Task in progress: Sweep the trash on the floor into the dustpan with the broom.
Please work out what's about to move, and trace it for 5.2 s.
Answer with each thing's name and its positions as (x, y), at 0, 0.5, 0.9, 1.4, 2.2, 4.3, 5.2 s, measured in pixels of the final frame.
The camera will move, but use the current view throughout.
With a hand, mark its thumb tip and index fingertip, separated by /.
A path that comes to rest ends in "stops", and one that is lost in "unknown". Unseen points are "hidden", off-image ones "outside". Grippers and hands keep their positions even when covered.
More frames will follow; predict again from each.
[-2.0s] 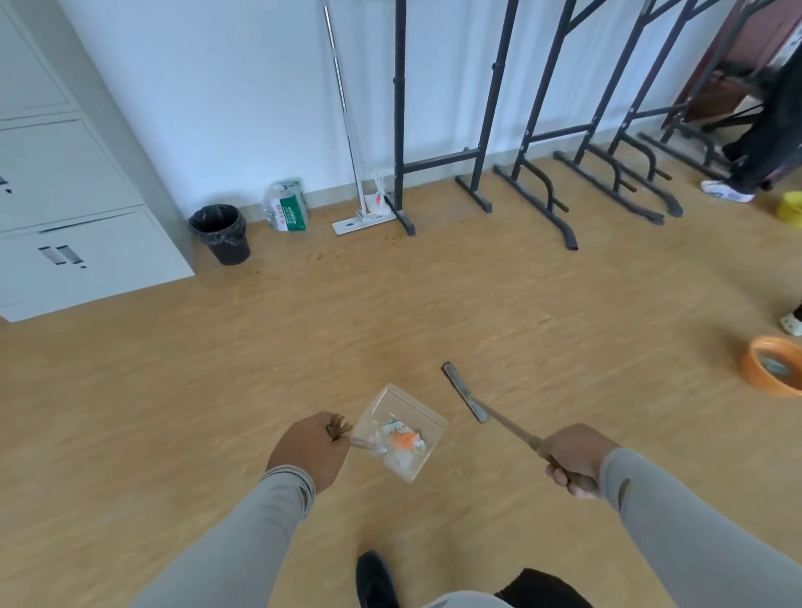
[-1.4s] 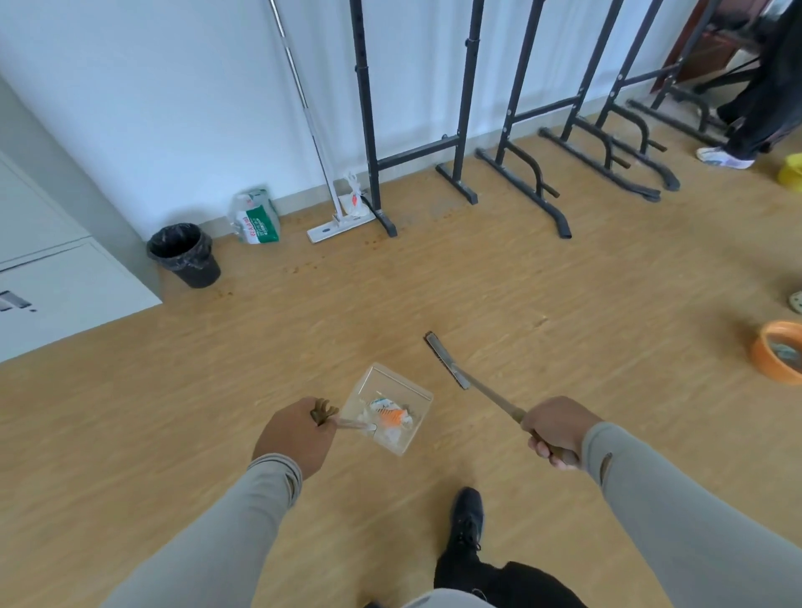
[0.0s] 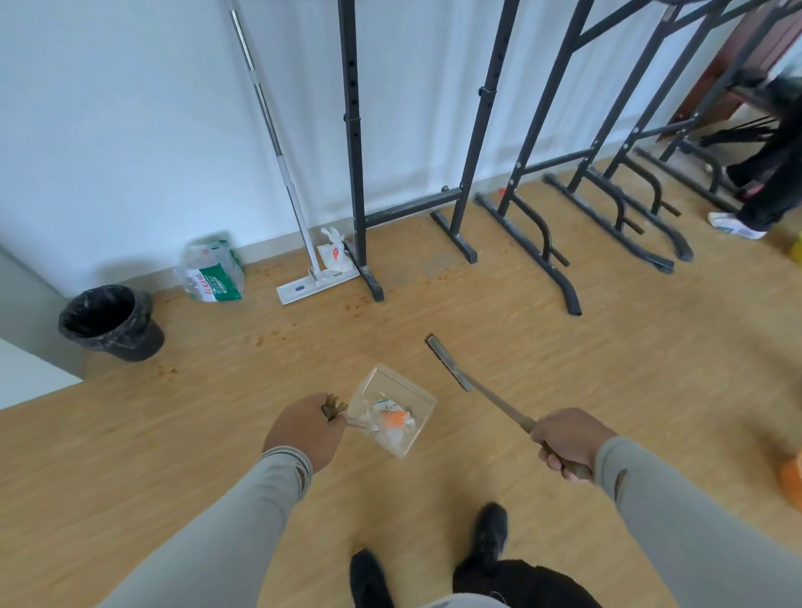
long-handled broom: (482, 389) (540, 297) (538, 248) (496, 198) (474, 164) (445, 187) (452, 204)
translucent long-handled dustpan: (390, 411) (467, 312) (484, 269) (460, 224) (463, 201) (453, 208) (452, 207)
left hand: (341, 409)/(333, 421) (424, 309)/(422, 314) (446, 267)/(443, 272) (430, 224)/(428, 228) (450, 208)/(450, 210) (450, 214)/(448, 218) (448, 212)/(446, 217)
right hand: (542, 442)/(536, 452) (590, 334)/(583, 338) (582, 270)/(578, 276) (544, 209)/(543, 219) (511, 165)/(511, 167) (495, 177)/(489, 183) (496, 201)/(486, 210)

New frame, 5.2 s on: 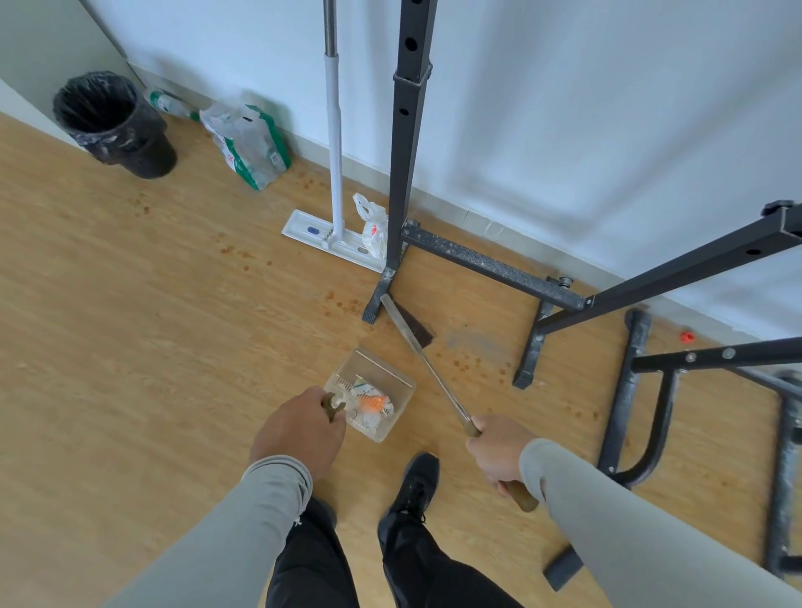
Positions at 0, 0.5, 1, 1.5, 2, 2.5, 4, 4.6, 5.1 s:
long-handled broom: (431, 366) (460, 358) (448, 411) (418, 422) (432, 430) (403, 488) (533, 355) (568, 381) (541, 425)
translucent long-handled dustpan: (370, 395) (367, 404) (361, 414) (333, 450) (319, 451) (322, 458) (438, 395) stops
left hand: (340, 403)/(332, 406) (339, 407)/(332, 410) (334, 413)/(328, 418) (306, 470)/(300, 472) (305, 463)/(298, 469) (300, 459)/(293, 465) (416, 390)/(410, 396) stops
right hand: (480, 453)/(472, 431) (518, 440)/(505, 425) (554, 489)/(533, 456) (476, 519)/(464, 493) (522, 534)/(501, 504) (500, 600)/(474, 562) (593, 444)/(579, 435) (624, 482)/(605, 475) (603, 525)/(584, 506)

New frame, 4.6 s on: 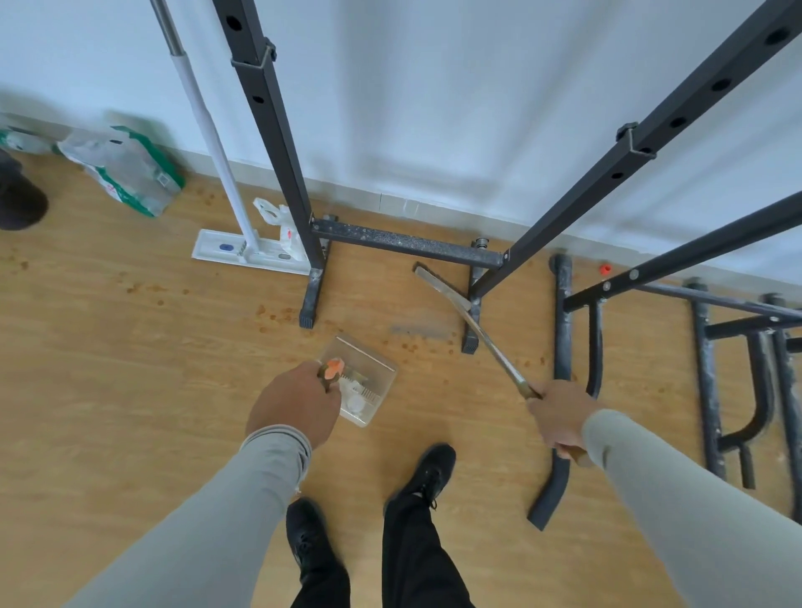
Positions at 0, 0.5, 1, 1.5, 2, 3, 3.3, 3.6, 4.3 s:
long-handled broom: (482, 335) (459, 383) (417, 386) (471, 340) (455, 376) (463, 418) (475, 397) (429, 434) (416, 448)
translucent long-handled dustpan: (357, 380) (355, 383) (358, 387) (353, 396) (355, 409) (346, 465) (350, 462) stops
left hand: (332, 377)/(323, 384) (330, 378)/(322, 388) (332, 380)/(326, 387) (322, 411)/(316, 418) (323, 426)/(316, 429) (315, 473)/(309, 478) (325, 469)/(319, 476) (327, 459)/(319, 469) (323, 456)/(314, 467)
right hand: (547, 414)/(531, 413) (529, 460)/(509, 448) (422, 442)/(426, 448) (528, 402)/(513, 398) (532, 420)/(537, 439) (596, 490)/(562, 468) (547, 468)/(530, 467) (497, 534)/(477, 513) (493, 546)/(470, 528)

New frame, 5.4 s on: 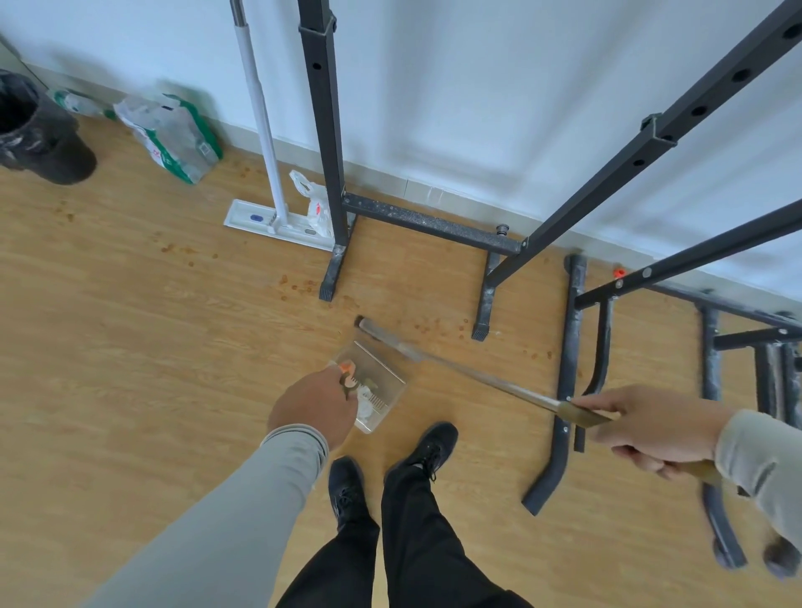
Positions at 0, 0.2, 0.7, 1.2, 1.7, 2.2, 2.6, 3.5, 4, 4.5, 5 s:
long-handled broom: (476, 374) (474, 342) (448, 405) (447, 378) (489, 350) (453, 366) (464, 367) (451, 370) (388, 414) (408, 281) (412, 350)
translucent long-handled dustpan: (368, 386) (371, 385) (371, 389) (376, 385) (373, 379) (371, 375) (364, 380) (316, 429) (318, 415) (320, 369) (311, 369)
left hand: (349, 383)/(341, 386) (351, 384)/(343, 391) (350, 383)/(342, 391) (350, 382)/(343, 385) (349, 378)/(343, 384) (350, 376)/(342, 381) (348, 377)/(343, 375) (297, 435)/(293, 429) (292, 426)/(285, 434) (294, 381)/(290, 384) (291, 376)/(288, 383)
right hand: (597, 433)/(567, 411) (543, 409)/(526, 402) (549, 478)/(518, 453) (486, 467)/(473, 457) (567, 419)/(544, 399) (497, 446)/(479, 444) (552, 434)/(530, 414) (515, 442)/(498, 436) (493, 465)/(472, 455) (454, 338)/(458, 338) (524, 366)/(496, 349)

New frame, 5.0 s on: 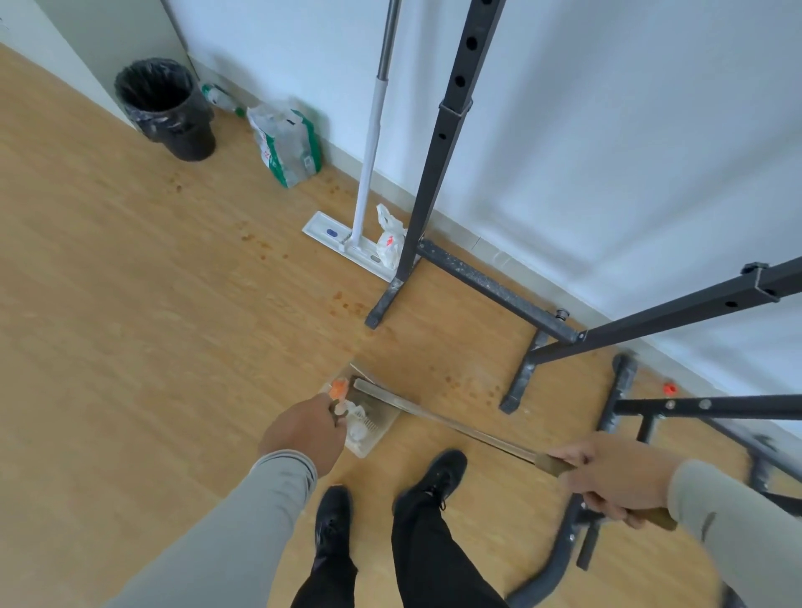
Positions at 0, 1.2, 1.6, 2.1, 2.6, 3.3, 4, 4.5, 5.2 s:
long-handled broom: (459, 426) (440, 458) (525, 542) outside (751, 586) (671, 510) (716, 465) (667, 583) outside
translucent long-handled dustpan: (360, 412) (356, 438) (375, 510) (492, 590) outside (618, 561) (616, 560) (618, 573) outside
left hand: (340, 413)/(336, 419) (332, 425)/(325, 433) (354, 471)/(341, 494) (451, 547)/(433, 553) (555, 604)/outside (588, 550)/(586, 560) (586, 542)/(580, 553) (589, 545)/(587, 559) (530, 587)/(517, 577)
right hand: (571, 486)/(543, 454) (545, 528)/(526, 500) outside outside outside outside/(705, 595) (747, 563)/(730, 555) outside outside

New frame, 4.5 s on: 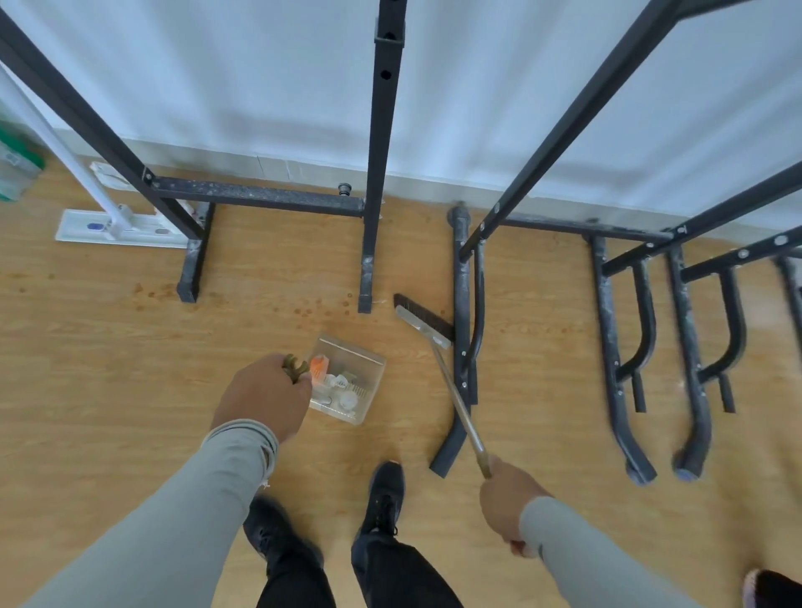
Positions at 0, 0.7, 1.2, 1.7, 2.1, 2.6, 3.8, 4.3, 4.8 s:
long-handled broom: (444, 367) (429, 400) (362, 462) (354, 479) (372, 560) outside outside outside outside
translucent long-handled dustpan: (342, 380) (293, 449) (270, 454) (273, 464) (242, 536) (225, 587) outside outside outside
left hand: (302, 370)/(300, 384) (246, 442)/(240, 440) (237, 455)/(241, 442) (237, 459)/(232, 460) (178, 515)/(180, 502) (139, 552)/(128, 555) outside outside outside
right hand: (506, 492)/(481, 454) (473, 510)/(464, 517) (499, 550)/(472, 537) (435, 589)/(431, 568) outside outside outside outside outside

